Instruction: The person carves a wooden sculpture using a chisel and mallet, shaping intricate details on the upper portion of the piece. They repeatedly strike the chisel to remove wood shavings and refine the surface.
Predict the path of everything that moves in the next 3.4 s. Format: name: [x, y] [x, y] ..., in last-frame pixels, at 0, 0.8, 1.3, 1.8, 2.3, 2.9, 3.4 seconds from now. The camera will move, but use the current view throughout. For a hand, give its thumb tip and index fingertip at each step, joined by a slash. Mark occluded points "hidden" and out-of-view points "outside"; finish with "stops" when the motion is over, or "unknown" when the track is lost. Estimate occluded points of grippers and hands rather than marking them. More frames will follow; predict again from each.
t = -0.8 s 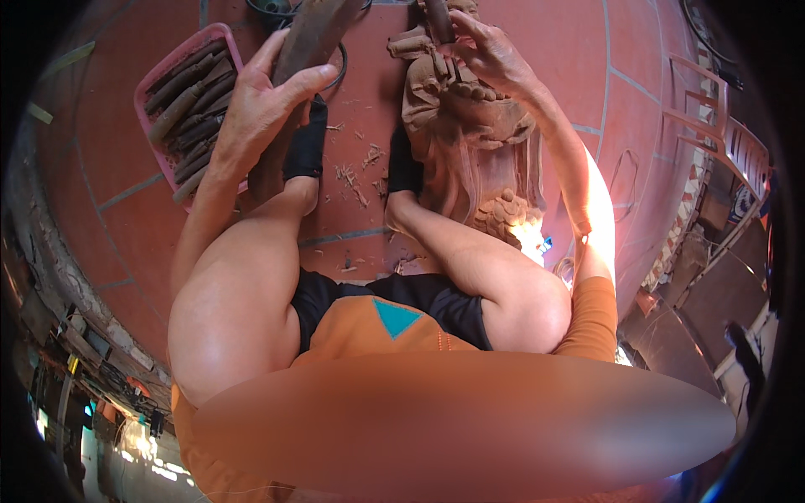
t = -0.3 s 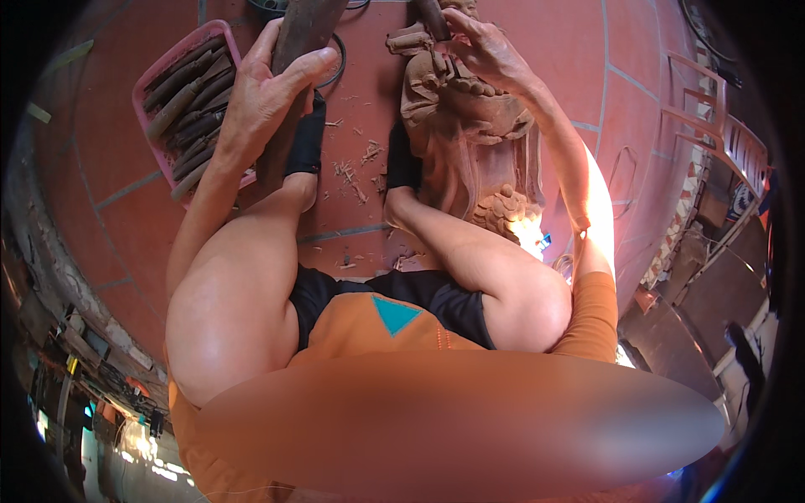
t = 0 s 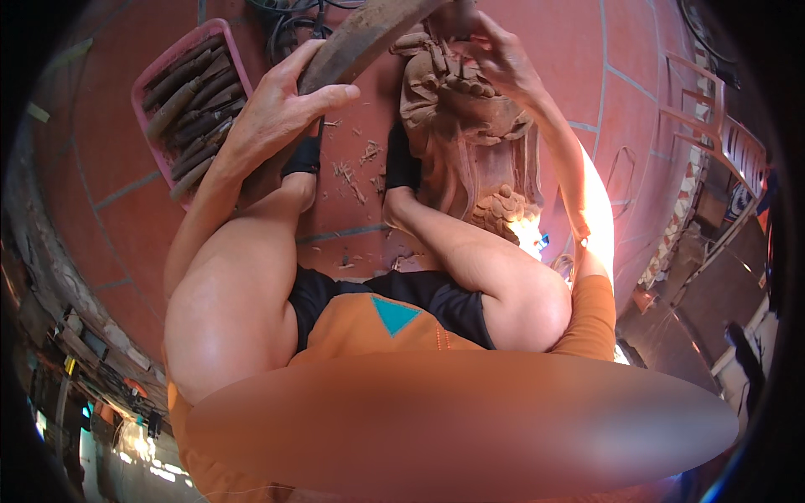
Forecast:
long wooden mallet stick: [330, 68] [326, 72] [326, 53] [319, 54] [324, 68] [308, 69] [292, 75]
chisel with dark wooden handle: [463, 28] [476, 32] [468, 34] [445, 34] [444, 32] [446, 30] [427, 39]
left hand: [357, 90]/[348, 59] [354, 95]/[341, 57] [356, 79]/[339, 30] [357, 69]/[337, 18] [357, 84]/[350, 58] [339, 77]/[326, 74] [325, 85]/[319, 61]
right hand: [454, 45]/[454, 27] [460, 47]/[462, 22] [451, 58]/[458, 28] [438, 59]/[442, 31] [436, 53]/[441, 26] [442, 50]/[435, 34] [431, 59]/[426, 39]

